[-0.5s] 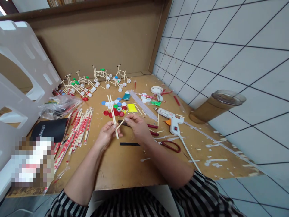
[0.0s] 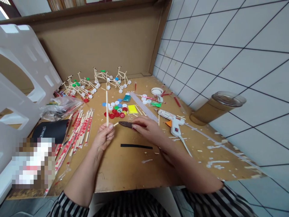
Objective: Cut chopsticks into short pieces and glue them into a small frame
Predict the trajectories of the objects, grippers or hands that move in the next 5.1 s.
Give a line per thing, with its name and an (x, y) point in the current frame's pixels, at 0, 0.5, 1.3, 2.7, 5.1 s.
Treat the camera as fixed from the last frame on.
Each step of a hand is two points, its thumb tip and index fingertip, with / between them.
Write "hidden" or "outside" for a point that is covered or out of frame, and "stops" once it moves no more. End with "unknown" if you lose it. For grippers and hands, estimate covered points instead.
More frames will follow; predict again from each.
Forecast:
pair of long wooden chopsticks: (107, 108) (105, 109) (101, 106) (105, 108) (103, 108)
short chopstick piece: (115, 125) (113, 124) (109, 119) stops
red-handled pliers: (132, 126) (136, 127) (124, 119) (120, 126) hidden
left hand: (114, 125)/(111, 128) (112, 124)/(108, 128) (108, 119)/(106, 122) stops
right hand: (133, 125)/(130, 124) (150, 134)/(140, 124) (128, 134)/(121, 125) (131, 142)/(121, 133) unknown

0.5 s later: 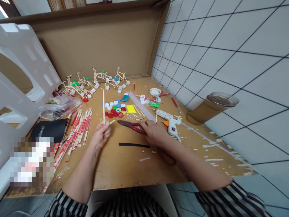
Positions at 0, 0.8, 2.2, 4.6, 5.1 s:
red-handled pliers: (134, 126) (121, 117) (117, 124) hidden (117, 126)
left hand: (111, 122)/(107, 126) (107, 118)/(104, 121) (108, 120)/(106, 122) stops
right hand: (148, 133)/(138, 124) (126, 133)/(119, 124) (129, 141)/(119, 131) unknown

